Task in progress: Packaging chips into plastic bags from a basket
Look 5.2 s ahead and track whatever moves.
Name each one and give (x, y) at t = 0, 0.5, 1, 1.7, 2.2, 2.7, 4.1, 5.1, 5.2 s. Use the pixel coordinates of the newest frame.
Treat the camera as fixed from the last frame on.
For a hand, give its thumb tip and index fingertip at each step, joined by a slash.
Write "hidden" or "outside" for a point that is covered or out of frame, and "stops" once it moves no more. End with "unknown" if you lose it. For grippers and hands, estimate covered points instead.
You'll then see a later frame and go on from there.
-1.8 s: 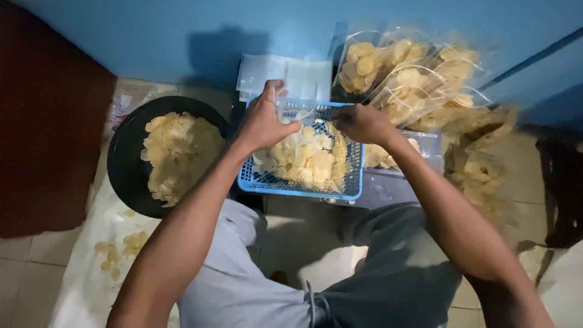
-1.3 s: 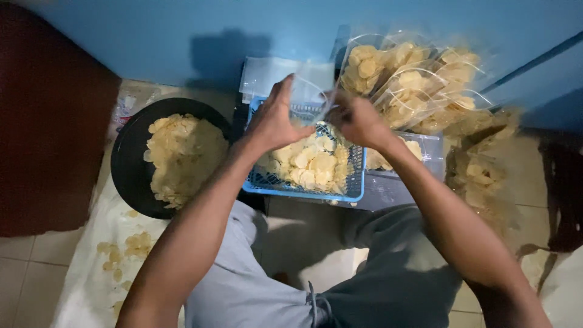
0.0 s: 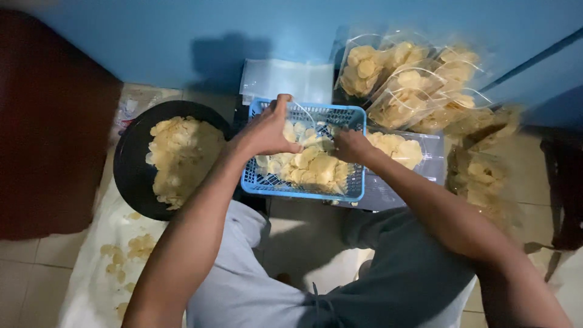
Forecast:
pinch of chips: hidden (330, 143) (326, 128) (318, 125) (310, 120) hidden hidden hidden hidden
left hand: (298, 151)/(290, 102) (298, 154)/(291, 106) (298, 158)/(291, 107) (300, 159)/(295, 107) (303, 159)/(294, 103) (306, 157)/(295, 101) (303, 137)/(287, 92) (305, 153)/(296, 97) (307, 151)/(298, 96)
right hand: (332, 152)/(337, 150) (327, 147)/(333, 143) (331, 126)/(335, 119) (319, 114)/(315, 110) (310, 120)/(310, 111) (320, 105)/(309, 98) (319, 159)/(317, 143) (316, 110)/(309, 84) (314, 110)/(305, 91)

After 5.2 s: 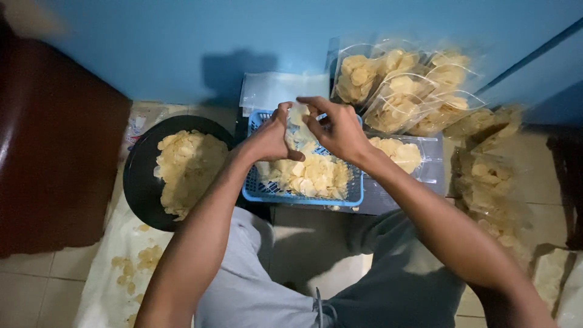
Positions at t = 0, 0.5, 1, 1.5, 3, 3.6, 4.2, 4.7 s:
pinch of chips: (299, 113) (308, 125) hidden hidden hidden hidden hidden hidden
left hand: (304, 157)/(293, 105) (303, 155)/(289, 103) (303, 145)/(285, 98) (303, 143)/(280, 96) (304, 161)/(292, 107) (308, 161)/(293, 104) (303, 133)/(274, 95) (299, 149)/(278, 98)
right hand: (307, 118)/(297, 100) (339, 99)/(320, 93) (329, 113)/(319, 107) (312, 154)/(311, 149) (311, 104)/(310, 103) (316, 98)/(305, 96) (324, 172)/(323, 159) (320, 157)/(324, 155)

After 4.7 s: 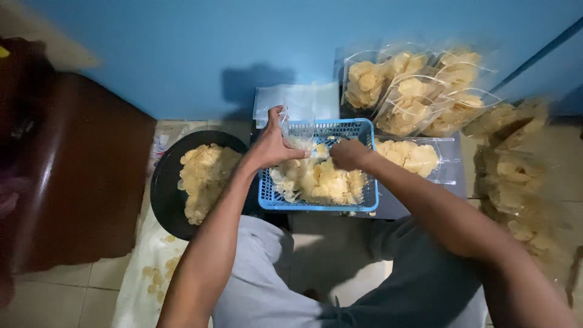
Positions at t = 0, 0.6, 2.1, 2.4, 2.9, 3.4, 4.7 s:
clear plastic zip bag: (295, 150) (301, 154) (308, 153) (308, 152) (302, 153) (299, 150) (304, 154)
pinch of chips: hidden (340, 113) (312, 124) hidden hidden hidden hidden
left hand: (308, 157)/(286, 109) (306, 161)/(291, 114) (312, 169)/(302, 117) (315, 164)/(300, 110) (309, 148)/(289, 109) (310, 147)/(288, 112) (309, 168)/(297, 121)
right hand: (334, 163)/(338, 161) (344, 117)/(363, 124) (324, 123)/(320, 123) (317, 120)/(312, 125) (341, 132)/(346, 138) (332, 193)/(319, 164) (338, 113)/(336, 108)

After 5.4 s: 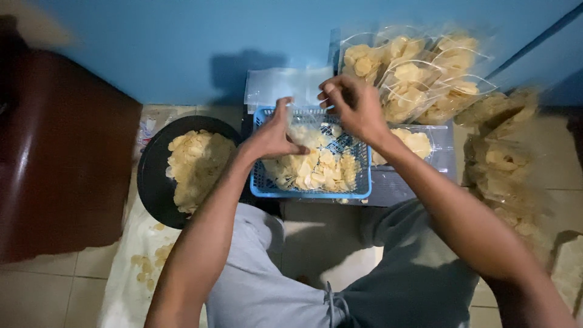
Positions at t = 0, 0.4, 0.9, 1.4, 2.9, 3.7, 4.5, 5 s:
clear plastic zip bag: (302, 140) (299, 141) (290, 141) (298, 138) (303, 140) (302, 140) (293, 135) (289, 134)
pinch of chips: hidden hidden hidden (339, 137) (308, 113) hidden hidden hidden
left hand: (308, 149)/(294, 98) (308, 138)/(289, 101) (307, 144)/(285, 103) (306, 156)/(293, 106) (306, 153)/(297, 103) (309, 155)/(298, 106) (302, 122)/(274, 87) (303, 131)/(276, 80)
right hand: (321, 87)/(316, 90) (347, 151)/(350, 148) (341, 157)/(341, 158) (343, 134)/(345, 134) (317, 113)/(318, 108) (312, 111)/(310, 113) (324, 165)/(318, 147) (306, 160)/(311, 152)

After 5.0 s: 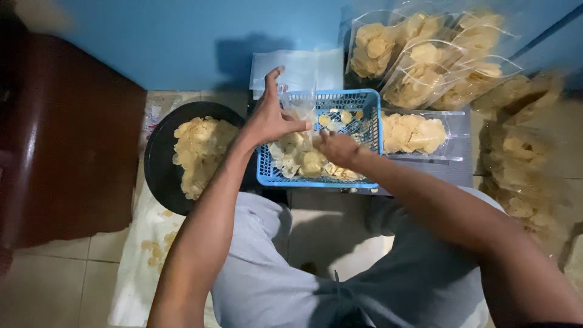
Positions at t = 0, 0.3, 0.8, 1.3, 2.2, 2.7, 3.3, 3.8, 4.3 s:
clear plastic zip bag: (297, 123) (299, 130) (296, 131) (300, 124) (317, 136) (319, 135) (318, 135) (315, 137) (296, 127)
pinch of chips: hidden hidden hidden hidden (344, 92) (337, 117) hidden hidden hidden
left hand: (311, 120)/(283, 65) (313, 132)/(294, 88) (300, 103)/(275, 95) (308, 106)/(296, 110) (323, 116)/(318, 115) (320, 117)/(318, 117) (320, 117)/(315, 119) (302, 106)/(295, 110) (289, 96)/(283, 102)
right hand: (313, 149)/(319, 141) (345, 142)/(339, 135) (340, 143)/(342, 135) (347, 130)/(353, 131) (332, 107)/(347, 103) (343, 101)/(343, 101) (337, 105)/(330, 112) (325, 107)/(321, 110) (334, 128)/(339, 116)

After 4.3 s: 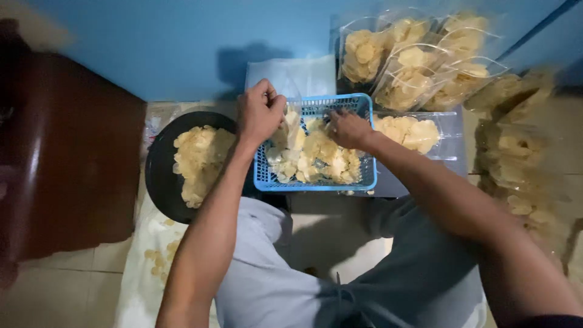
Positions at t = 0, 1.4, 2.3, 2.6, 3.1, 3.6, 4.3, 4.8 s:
clear plastic zip bag: (288, 129) (294, 137) (300, 135) (302, 137) (297, 136) (295, 137) (295, 137) (291, 144)
left hand: (281, 100)/(275, 106) (295, 117)/(292, 118) (300, 113)/(299, 119) (305, 117)/(301, 122) (302, 113)/(297, 120) (304, 117)/(299, 123) (299, 114)/(293, 119) (307, 113)/(296, 122)
right hand: (328, 130)/(332, 118) (330, 151)/(332, 146) (325, 96)/(320, 89) (331, 89)/(325, 83) (322, 155)/(317, 132) (332, 154)/(322, 141) (321, 149)/(320, 146) (348, 74)/(348, 75)

